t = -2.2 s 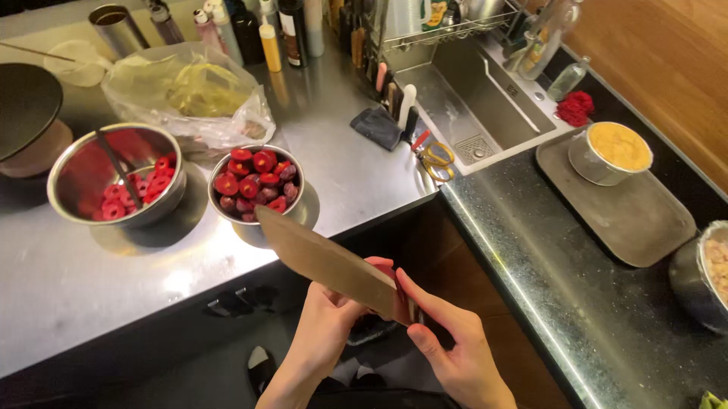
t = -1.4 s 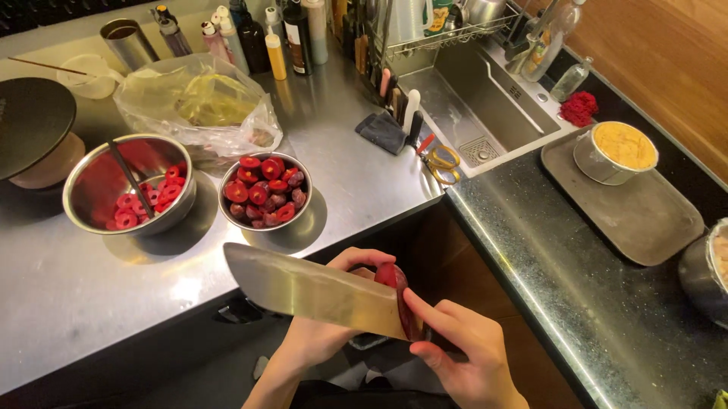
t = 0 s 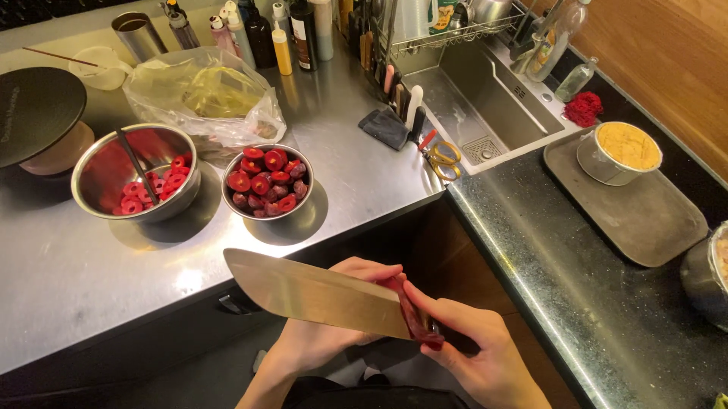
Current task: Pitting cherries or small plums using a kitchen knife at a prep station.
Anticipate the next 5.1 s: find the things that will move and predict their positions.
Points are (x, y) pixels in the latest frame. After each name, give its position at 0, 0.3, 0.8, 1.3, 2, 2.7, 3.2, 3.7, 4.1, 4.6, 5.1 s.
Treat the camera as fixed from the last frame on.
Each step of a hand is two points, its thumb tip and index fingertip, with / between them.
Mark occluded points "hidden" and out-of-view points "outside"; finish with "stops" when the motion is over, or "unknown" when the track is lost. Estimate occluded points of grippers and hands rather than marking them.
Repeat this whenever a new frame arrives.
large kitchen knife: (341, 301) (350, 308) (335, 307) (328, 328) (345, 308) (326, 322) (332, 326) (330, 321) (326, 321) (332, 317) (322, 330)
small red plum: (392, 285) (396, 294) (393, 285) (388, 293) (392, 295) (389, 294) (391, 301) (391, 295) (389, 293) (392, 301) (392, 293)
left hand: (391, 330)/(396, 271) (389, 341)/(402, 277) (393, 328)/(397, 268) (380, 313)/(388, 274) (386, 342)/(387, 282) (389, 328)/(396, 282) (381, 349)/(394, 285) (397, 348)/(390, 262) (394, 357)/(388, 275) (379, 355)/(387, 288) (378, 303)/(397, 276)
right hand: (421, 347)/(414, 288) (423, 358)/(416, 290) (418, 354)/(419, 293) (426, 361)/(417, 292) (426, 352)/(414, 299) (421, 359)/(412, 301) (428, 363)/(415, 302) (420, 359)/(415, 298) (420, 360)/(410, 290) (421, 366)/(410, 299) (426, 361)/(412, 299)

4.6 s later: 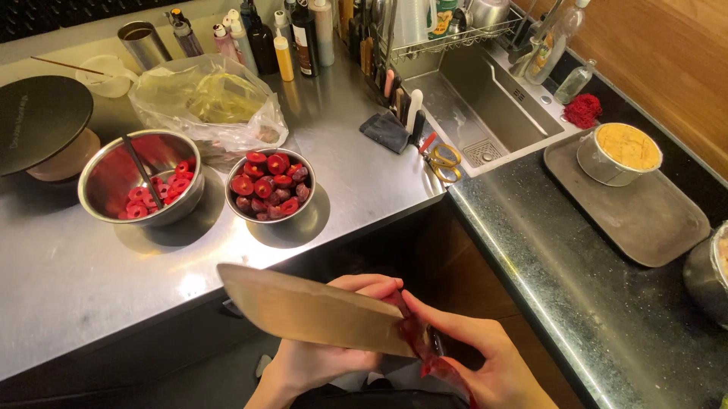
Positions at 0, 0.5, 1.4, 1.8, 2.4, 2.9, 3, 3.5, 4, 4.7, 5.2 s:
large kitchen knife: (334, 317) (325, 330) (342, 285) (336, 310) (338, 301) (347, 290) (352, 276) (350, 259) (355, 274) (357, 272) (370, 253)
small red plum: (394, 301) (394, 293) (398, 281) (397, 285) (402, 287) (404, 271) (400, 262) (396, 261) (404, 265) stops
left hand: (381, 355)/(389, 287) (381, 303)/(398, 276) (394, 328)/(394, 279) (387, 303)/(399, 269) (396, 331)/(393, 278) (393, 288)/(403, 253) (396, 283)/(395, 244) (392, 292)/(391, 244) (380, 274)/(398, 250) (398, 301)/(391, 255) (404, 296)/(390, 265)
right hand: (424, 365)/(412, 299) (429, 360)/(414, 299) (420, 339)/(415, 283) (422, 347)/(424, 282) (430, 359)/(421, 290) (429, 331)/(419, 271) (426, 321)/(427, 253) (418, 317)/(420, 253) (429, 322)/(422, 266) (421, 330)/(430, 260) (420, 320)/(425, 265)

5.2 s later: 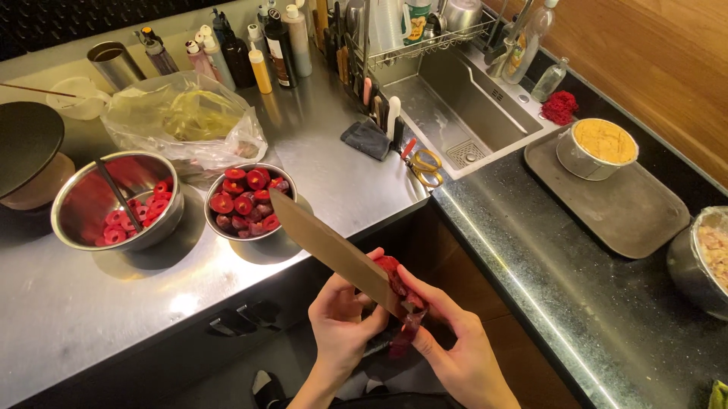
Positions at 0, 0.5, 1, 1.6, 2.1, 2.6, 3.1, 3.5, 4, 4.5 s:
large kitchen knife: (350, 264) (352, 253) (394, 241) (377, 217) (329, 180) (336, 213) (311, 200) (255, 182) (257, 215) (319, 264)
small red plum: (387, 272) (392, 275) (307, 261) (117, 248) hidden hidden hidden hidden hidden hidden
small red plum: hidden hidden hidden hidden (259, 219) (257, 212) (254, 204) (251, 197) (302, 225) (366, 267)
left hand: (388, 304)/(371, 274) (391, 301)/(375, 275) (304, 275)/(293, 249) (137, 244)/(116, 229) (167, 190)/(147, 186) (278, 240)/(276, 216) (271, 232)/(273, 223) (237, 193)/(251, 191) (291, 232)/(302, 221) (352, 269)/(363, 254)
right hand: (403, 329)/(406, 272) (405, 320)/(408, 270) (419, 300)/(403, 265) (391, 267)/(404, 228) (321, 226)/(348, 200) (318, 246)/(347, 225) (296, 242)/(323, 219) (255, 229)/(270, 201) (290, 262)/(307, 220) (373, 317)/(384, 262)

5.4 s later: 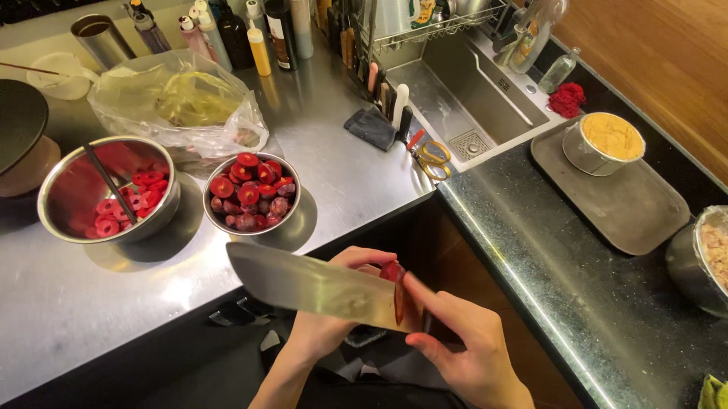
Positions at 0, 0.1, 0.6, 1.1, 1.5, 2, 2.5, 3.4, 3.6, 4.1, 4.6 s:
large kitchen knife: (338, 292) (338, 302) (349, 302) (336, 295) (345, 296) (353, 281) (353, 303) (336, 314) (346, 297) (344, 281) (342, 275)
small red plum: (391, 274) (389, 278) (393, 288) (391, 279) (395, 285) (397, 278) (401, 289) (395, 282) (399, 276) (397, 277) (397, 270)
left hand: (389, 299)/(388, 257) (380, 297)/(388, 261) (387, 312)/(393, 275) (393, 315)/(391, 265) (388, 324)/(393, 273) (396, 325)/(401, 264) (393, 329)/(403, 274) (388, 311)/(394, 263) (392, 324)/(395, 263) (392, 316)/(391, 264) (392, 299)/(386, 251)
right hand: (403, 339)/(413, 277) (407, 343)/(414, 276) (424, 353)/(417, 286) (410, 345)/(415, 284) (423, 347)/(415, 287) (421, 337)/(422, 280) (425, 350)/(422, 290) (412, 348)/(416, 282) (420, 342)/(418, 280) (410, 338)/(415, 276) (413, 328)/(418, 276)

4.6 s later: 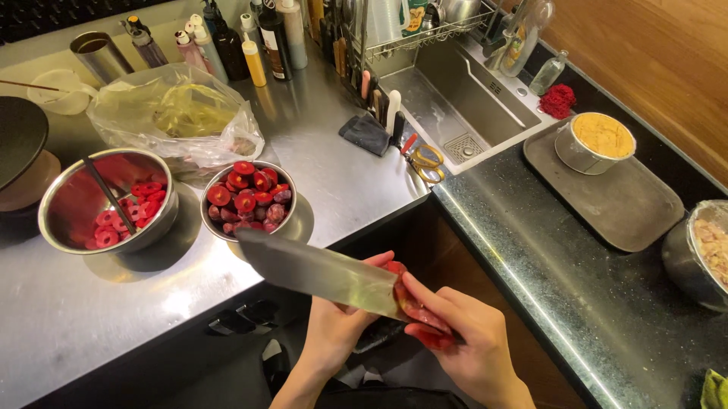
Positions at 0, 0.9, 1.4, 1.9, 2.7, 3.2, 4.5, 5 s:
large kitchen knife: (339, 279) (340, 278) (340, 289) (349, 272) (347, 287) (354, 266) (386, 276) (389, 259)
small red plum: (392, 273) (392, 278) (393, 274) (396, 273) (396, 272) (398, 269) (348, 281) (336, 275)
left hand: (388, 301)/(381, 254) (383, 316)/(384, 274) (382, 290)/(393, 260) (388, 304)/(390, 268) (387, 300)/(392, 254) (393, 305)/(394, 269) (328, 277)/(349, 266) (317, 273)/(335, 259)
right hand: (410, 330)/(413, 277) (412, 335)/(410, 277) (411, 336)/(415, 269) (410, 332)/(416, 273) (412, 334)/(413, 274) (413, 325)/(415, 270) (399, 291)/(399, 303) (408, 276)/(402, 267)

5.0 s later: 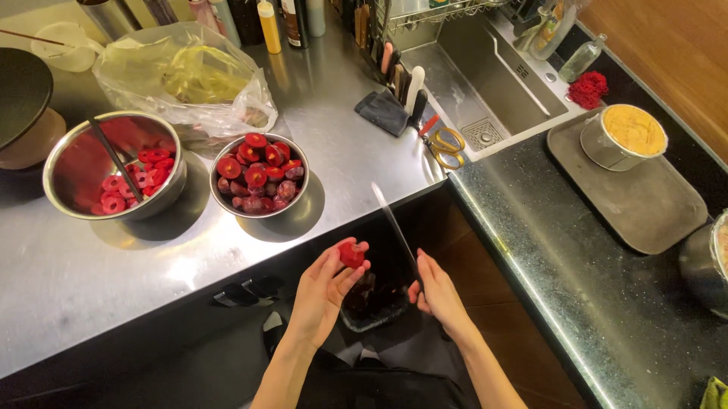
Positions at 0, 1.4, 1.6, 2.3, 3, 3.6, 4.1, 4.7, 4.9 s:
large kitchen knife: (403, 241) (339, 302) (346, 297) (432, 226) (423, 228) (388, 209) (370, 193) (388, 190) (382, 202)
small red plum: (350, 254) (384, 276) (383, 271) (367, 253) (146, 183) hidden hidden hidden hidden
left hand: (331, 252)/(351, 238) (355, 274)/(393, 261) (364, 274)/(394, 261) (351, 252)/(368, 232) (166, 185)/(151, 169) (235, 203)/(253, 194) (263, 176)/(280, 171) (287, 188)/(286, 178) (275, 213)/(271, 206)
right hand: (422, 260)/(415, 250) (410, 339)/(401, 281) (412, 340)/(408, 275) (450, 277)/(446, 246) (413, 258)/(420, 257) (369, 234)/(391, 226) (342, 244)/(357, 229) (388, 249)/(403, 216) (395, 252)/(409, 219)

